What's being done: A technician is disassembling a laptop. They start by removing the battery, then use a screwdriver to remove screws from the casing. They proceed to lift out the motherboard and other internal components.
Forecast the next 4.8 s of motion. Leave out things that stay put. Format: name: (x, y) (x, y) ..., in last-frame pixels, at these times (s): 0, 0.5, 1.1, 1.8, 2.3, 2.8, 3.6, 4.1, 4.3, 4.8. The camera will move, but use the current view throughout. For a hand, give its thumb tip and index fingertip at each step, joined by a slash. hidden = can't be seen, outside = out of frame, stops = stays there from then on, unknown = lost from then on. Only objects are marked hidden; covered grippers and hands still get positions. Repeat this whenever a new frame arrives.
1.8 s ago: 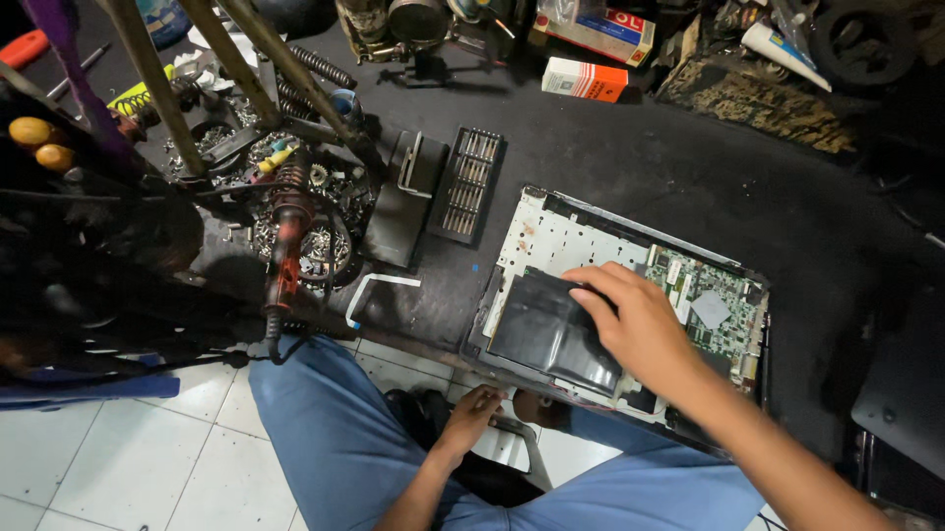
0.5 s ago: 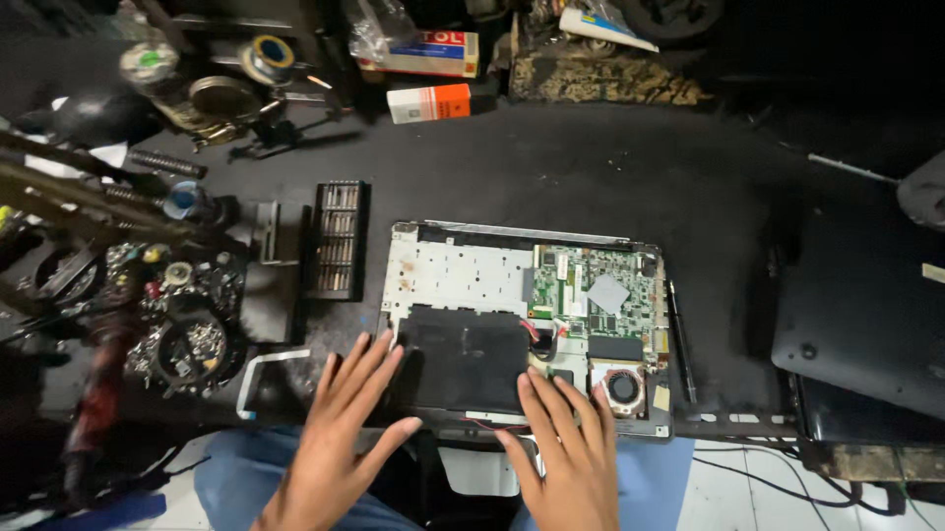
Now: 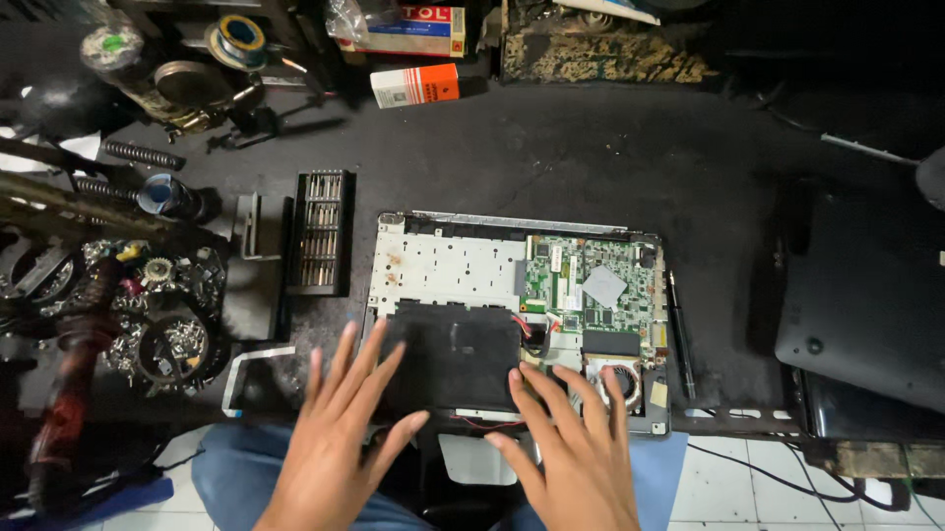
left hand: (427, 427)/(412, 347) (507, 426)/(506, 342) (509, 425)/(503, 344) (393, 421)/(365, 354) (389, 408)/(372, 344) (384, 406)/(366, 342) (367, 386)/(371, 331) (352, 387)/(365, 334) (359, 389)/(367, 336) (364, 385)/(365, 335)
right hand: (495, 433)/(513, 380) (546, 355)/(546, 349) (533, 346)/(539, 328) (508, 412)/(529, 369) (504, 409)/(527, 365) (498, 402)/(523, 359) (486, 397)/(522, 350) (485, 401)/(510, 367) (481, 401)/(512, 370) (474, 403)/(466, 365)

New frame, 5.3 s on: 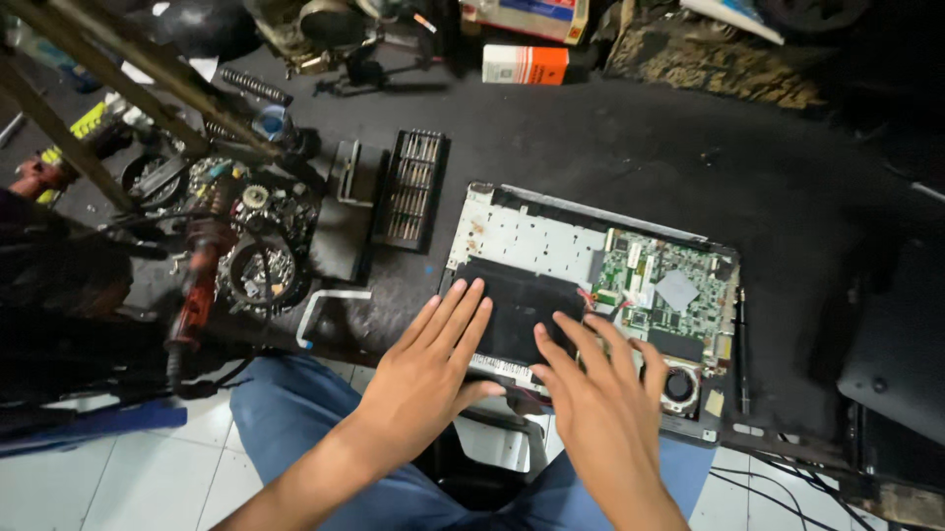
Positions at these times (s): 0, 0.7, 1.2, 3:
left hand: (506, 388)/(489, 299) (494, 383)/(496, 299) (521, 382)/(514, 306) (509, 445)/(510, 438)
right hand: (535, 371)/(538, 333) (490, 394)/(533, 311) (537, 409)/(554, 351) unknown

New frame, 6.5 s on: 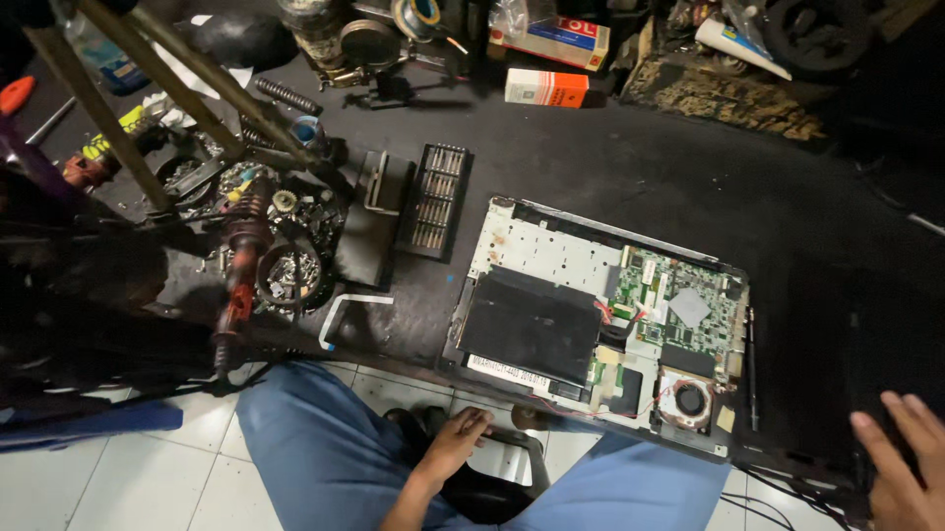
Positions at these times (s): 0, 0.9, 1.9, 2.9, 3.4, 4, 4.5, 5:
black laptop battery: (532, 326) (537, 325) (543, 339) (529, 335) (528, 336) (521, 330) (510, 329) (507, 329)
left hand: (489, 415)/(494, 422) (483, 416)/(488, 420) (482, 414)/(488, 420) (487, 389)/(497, 336) (485, 387)/(494, 337) (554, 427)/(546, 343) (559, 412)/(548, 341) (550, 409)/(543, 340)
right hand: (898, 456)/(866, 417) (528, 305)/(535, 275) (516, 329)/(538, 302) (568, 428)/(560, 380) (586, 428)/(563, 378) (561, 432)/(568, 382) (565, 429)/(576, 382) (573, 432)/(578, 383)

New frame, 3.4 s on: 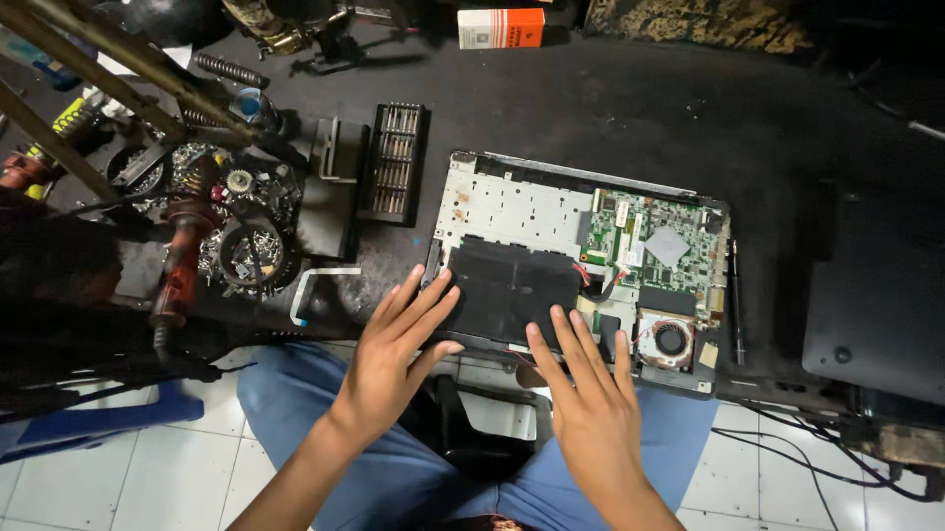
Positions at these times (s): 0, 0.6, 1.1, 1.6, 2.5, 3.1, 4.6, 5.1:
black laptop battery: (512, 295) (501, 288) (487, 289) (484, 289) (510, 292) (488, 309) (472, 318) (486, 310)
left hand: (455, 347)/(457, 296) (524, 379)/(509, 296) (532, 364)/(514, 295) (526, 363)/(511, 295) (459, 317)/(451, 272) (462, 311)/(461, 265) (471, 311)/(462, 265) (470, 295)/(453, 248)
right hand: (561, 378)/(530, 330) (535, 384)/(534, 333) (539, 381)/(543, 332) (547, 383)/(544, 333) (568, 341)/(582, 343) (572, 347)/(573, 307) (559, 358)/(578, 319) (551, 362)/(564, 328)

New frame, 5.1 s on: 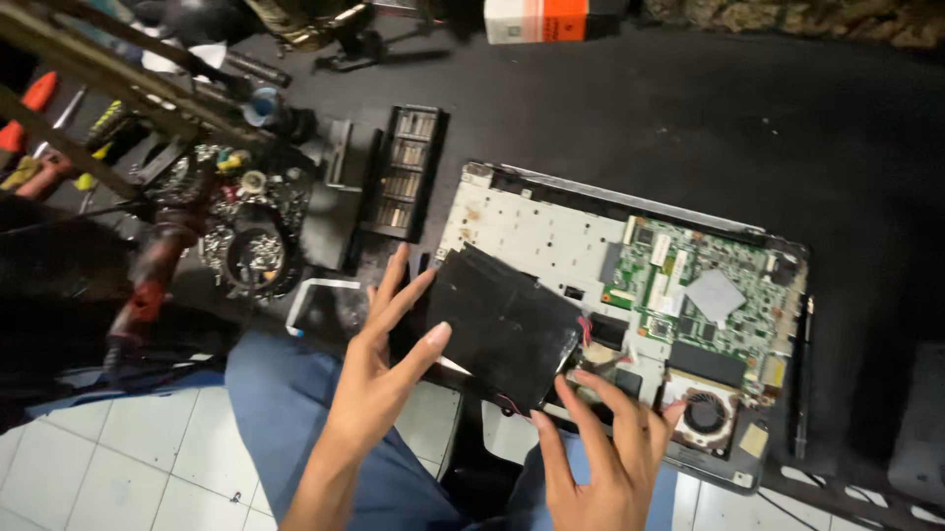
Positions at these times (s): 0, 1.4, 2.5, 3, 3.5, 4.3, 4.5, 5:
black laptop battery: (502, 326) (498, 329) (494, 328) (481, 325) (485, 318) (495, 314) stops
left hand: (446, 333)/(438, 275) (458, 389)/(426, 298) (449, 407)/(426, 321) (430, 414)/(391, 316) (411, 409)/(397, 331) (467, 424)/(460, 330) (482, 429)/(473, 337) (485, 431)/(479, 337)
right hand: (540, 415)/(559, 378) (534, 417)/(554, 375) (639, 304)/(641, 302) (551, 370)/(525, 334) (499, 384)/(480, 345) (509, 436)/(519, 363) (514, 429)/(524, 360) (531, 418)/(533, 356)

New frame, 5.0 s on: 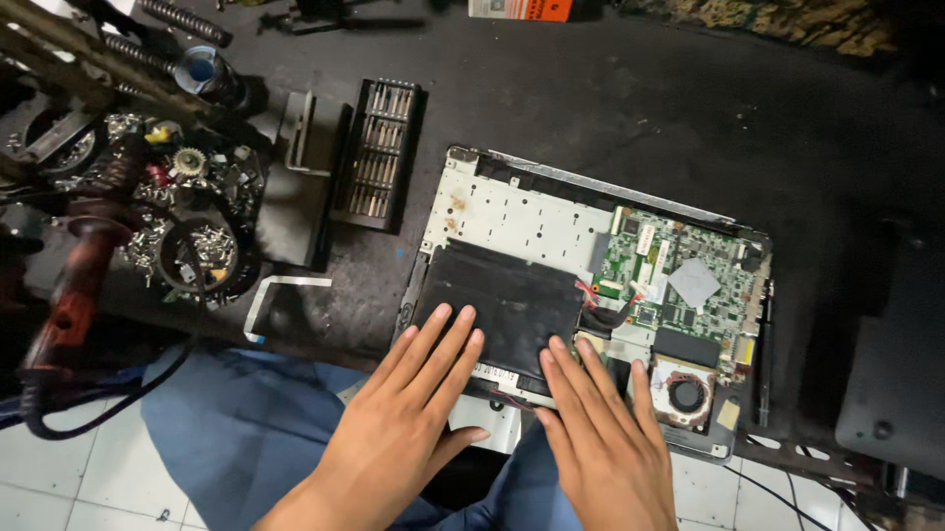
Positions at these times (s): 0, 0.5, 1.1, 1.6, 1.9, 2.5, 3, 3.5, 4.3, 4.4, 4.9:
left hand: (488, 431)/(484, 336) (481, 406)/(480, 330) (481, 299)/(479, 247) (479, 290)/(478, 244) (476, 290)/(478, 237) (472, 291)/(476, 240) (455, 290)/(437, 259) (451, 300)/(428, 298) (455, 290)/(432, 252) (454, 289)/(424, 238) (435, 327)/(415, 259)
right hand: (538, 415)/(541, 353) (560, 368)/(567, 331) (562, 330)/(571, 277) (562, 329)/(565, 277) (565, 333)/(565, 273) (539, 333)/(557, 270) (576, 293)/(573, 276) (560, 294)/(542, 276) (547, 294)/(545, 264) stops

